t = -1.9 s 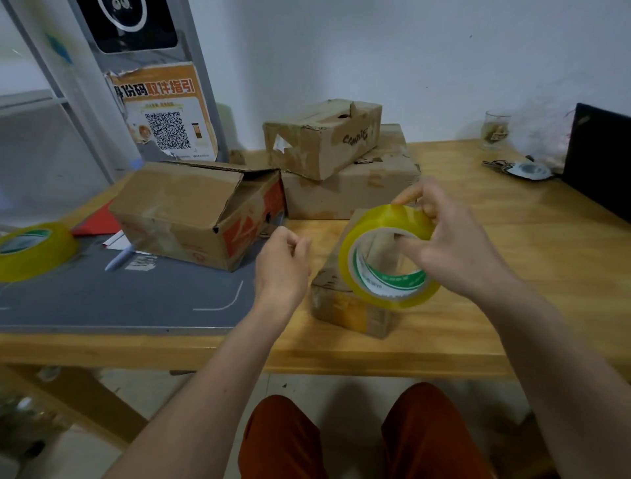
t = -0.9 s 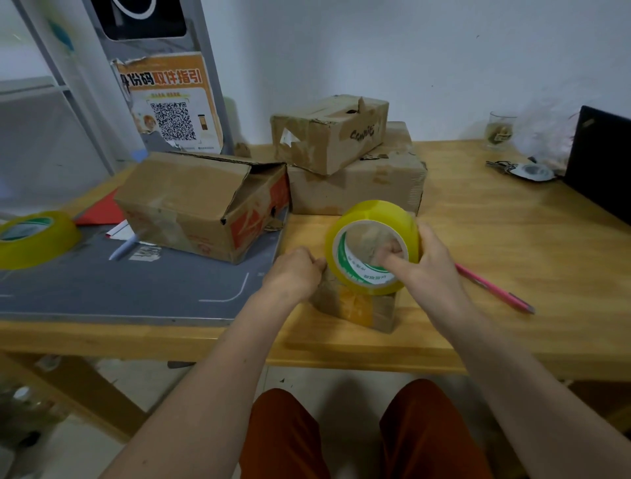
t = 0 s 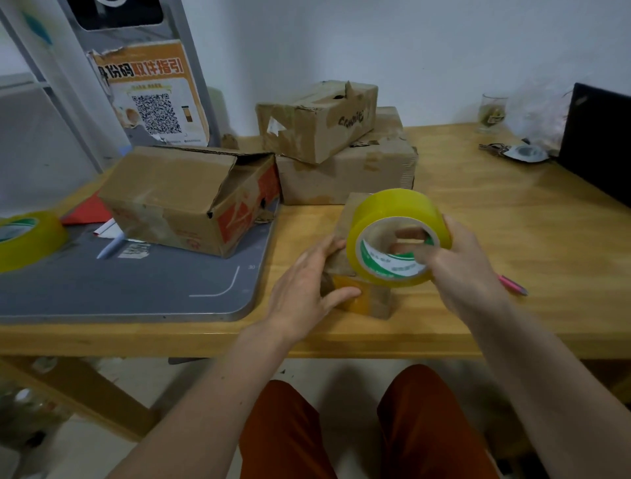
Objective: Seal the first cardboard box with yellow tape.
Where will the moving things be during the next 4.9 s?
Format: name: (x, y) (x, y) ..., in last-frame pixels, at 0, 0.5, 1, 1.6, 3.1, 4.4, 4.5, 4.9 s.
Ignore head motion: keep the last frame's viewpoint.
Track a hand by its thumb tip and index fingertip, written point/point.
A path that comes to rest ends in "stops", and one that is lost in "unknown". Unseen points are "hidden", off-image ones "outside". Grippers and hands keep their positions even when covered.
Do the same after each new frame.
yellow tape roll: (398, 237) (434, 242) (423, 240) (418, 238) (391, 204) (422, 220) (424, 224) (423, 226)
small cardboard box with white label: (359, 262) (366, 252) (366, 252) (366, 252) (360, 249) (344, 241) (346, 240) (349, 244)
left hand: (359, 288)/(340, 229) (370, 292)/(351, 230) (380, 298)/(367, 232) (388, 300)/(377, 237) (351, 211)/(343, 214) (369, 266)/(346, 235) (378, 275)/(346, 235) (396, 246)/(386, 224)
right hand: (401, 251)/(399, 227) (449, 255)/(437, 236) (430, 245)/(426, 232) (418, 239)/(430, 224) (394, 209)/(395, 202) (432, 216)/(424, 219) (428, 223)/(422, 220) (427, 225)/(421, 221)

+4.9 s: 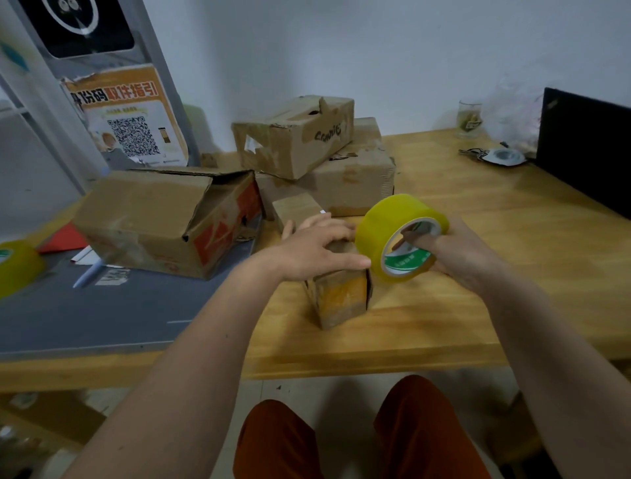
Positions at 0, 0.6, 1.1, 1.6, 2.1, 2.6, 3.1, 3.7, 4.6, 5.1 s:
yellow tape roll: (401, 238) (399, 233) (406, 216) (357, 240) (416, 230) (412, 254) (408, 252) (321, 218) (400, 246) (402, 240)
small cardboard box with white label: (325, 262) (321, 260) (330, 247) (323, 260) (328, 257) (330, 260) (326, 257) (302, 266) (306, 247) (313, 255)
left hand: (372, 261)/(363, 238) (368, 286)/(355, 235) (367, 274)/(336, 244) (368, 295)/(333, 244) (353, 292)/(329, 239) (385, 283)/(351, 228) (378, 289)/(363, 240) (339, 256)/(293, 214) (354, 259)/(310, 246) (369, 213)/(336, 241)
right hand: (404, 237)/(399, 233) (385, 241)/(386, 238) (401, 219)/(400, 217) (367, 227)/(370, 226) (425, 222)/(422, 220) (420, 243)/(419, 238) (421, 238)/(422, 240) (317, 230)/(325, 239) (407, 245)/(413, 241) (413, 246)/(417, 242)

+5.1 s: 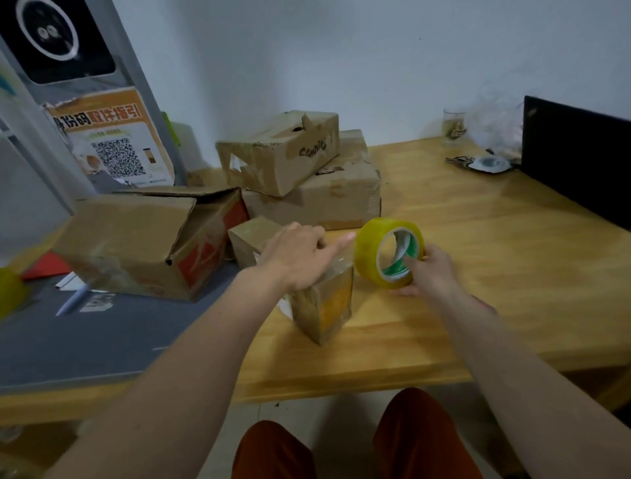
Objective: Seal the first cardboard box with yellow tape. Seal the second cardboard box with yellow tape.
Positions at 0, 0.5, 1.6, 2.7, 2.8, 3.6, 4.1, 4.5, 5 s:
yellow tape roll: (389, 253) (373, 246) (380, 218) (345, 184) (345, 183) (299, 144) (332, 183) (329, 189) (327, 215)
small cardboard box with white label: (296, 277) (301, 296) (301, 296) (301, 296) (299, 296) (397, 209) (440, 192) (416, 181) (416, 181)
pink utility knife: (468, 306) (468, 306) (402, 266) (426, 255) stops
left hand: (352, 231)/(322, 259) (386, 230)/(344, 232) (387, 222)/(387, 217) (359, 187)/(352, 184) (358, 188)/(352, 183) (306, 149)/(307, 142) (342, 181)/(338, 179) (337, 189)/(334, 185) (315, 239)/(306, 218)
right hand: (401, 259)/(404, 254) (389, 246)/(384, 241) (413, 274)/(401, 269) (323, 263)/(331, 239) (297, 310)/(318, 257) (435, 224)/(424, 226) (462, 186)/(463, 193) (398, 199)/(412, 186) (321, 230)/(320, 221)

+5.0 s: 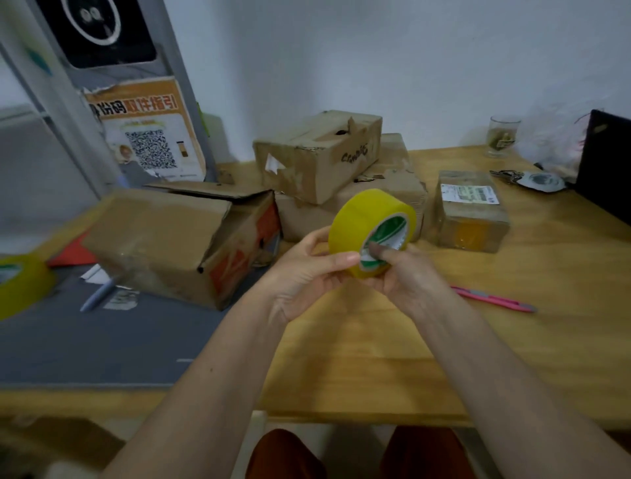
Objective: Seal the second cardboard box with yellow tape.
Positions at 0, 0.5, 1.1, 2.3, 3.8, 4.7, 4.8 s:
yellow tape roll: (373, 233) (396, 228) (398, 186) (505, 243) (494, 261) (476, 251) (474, 252)
cardboard box with black lettering: (319, 155) (319, 155) (321, 141) (354, 307) (355, 316) (353, 322) (353, 322)
left hand: (363, 263)/(349, 234) (320, 215)/(268, 188) (332, 172)/(289, 134) (372, 409)/(316, 300) (378, 282)/(386, 262) (396, 317)/(389, 296) (393, 318)/(390, 292)
right hand: (363, 248)/(363, 238) (376, 244)/(378, 232) (374, 198)/(380, 186) (459, 254)/(465, 247) (453, 275)/(459, 265) (438, 268)/(447, 255) (440, 269)/(448, 256)

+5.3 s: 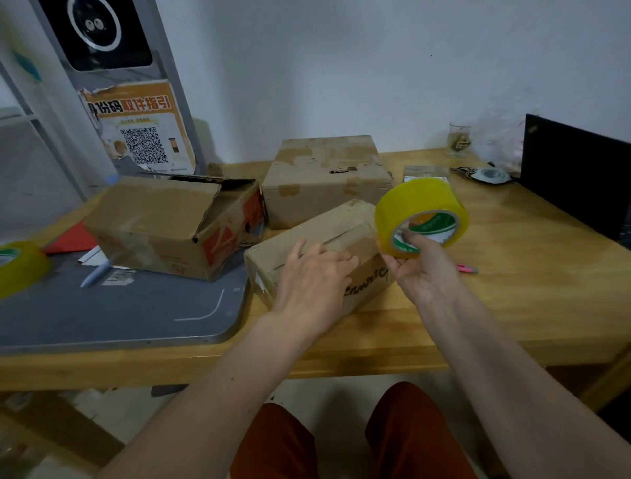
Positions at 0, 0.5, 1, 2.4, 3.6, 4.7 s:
yellow tape roll: (421, 218) (436, 216) (426, 252) (416, 281) (376, 237) (354, 225)
left hand: (354, 268)/(363, 246) (335, 277)/(338, 250) (375, 273)/(382, 274) (357, 278)/(362, 282) (258, 270)/(262, 273) (265, 288)/(269, 287)
right hand: (394, 231)/(403, 225) (406, 230)/(414, 224) (406, 263)/(414, 254) (418, 282)/(420, 269) (384, 215)/(390, 198) (361, 214)/(352, 173)

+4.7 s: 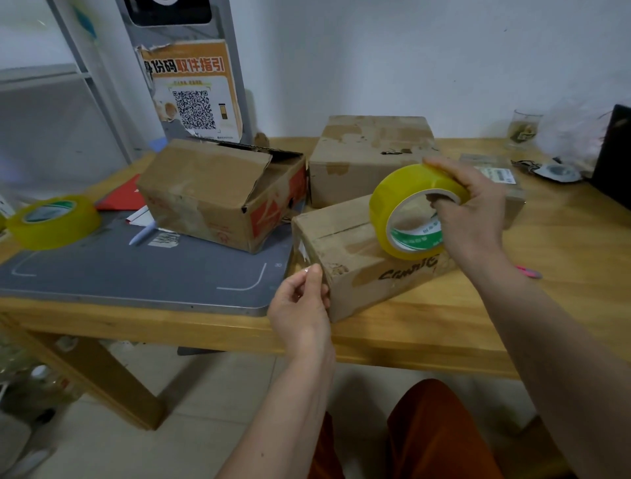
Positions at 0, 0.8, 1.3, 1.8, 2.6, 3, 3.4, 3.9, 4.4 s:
cardboard box with black lettering: (367, 253) (367, 253) (367, 253) (367, 253) (367, 253) (367, 253) (367, 253) (367, 253) (378, 240)
left hand: (314, 268)/(317, 267) (319, 277)/(312, 249) (342, 276)/(338, 241) (358, 283)/(335, 239) (390, 278)/(347, 222) (385, 272)/(349, 216) (388, 267)/(357, 220) (399, 269)/(363, 212) (384, 267)/(355, 216)
right hand: (427, 200)/(427, 152) (438, 211)/(427, 190) (426, 202)/(428, 191) (435, 206)/(426, 193) (430, 200)/(429, 195) (420, 202)/(418, 199) (418, 204)/(420, 192) (421, 203)/(409, 199) (431, 188)/(440, 219)

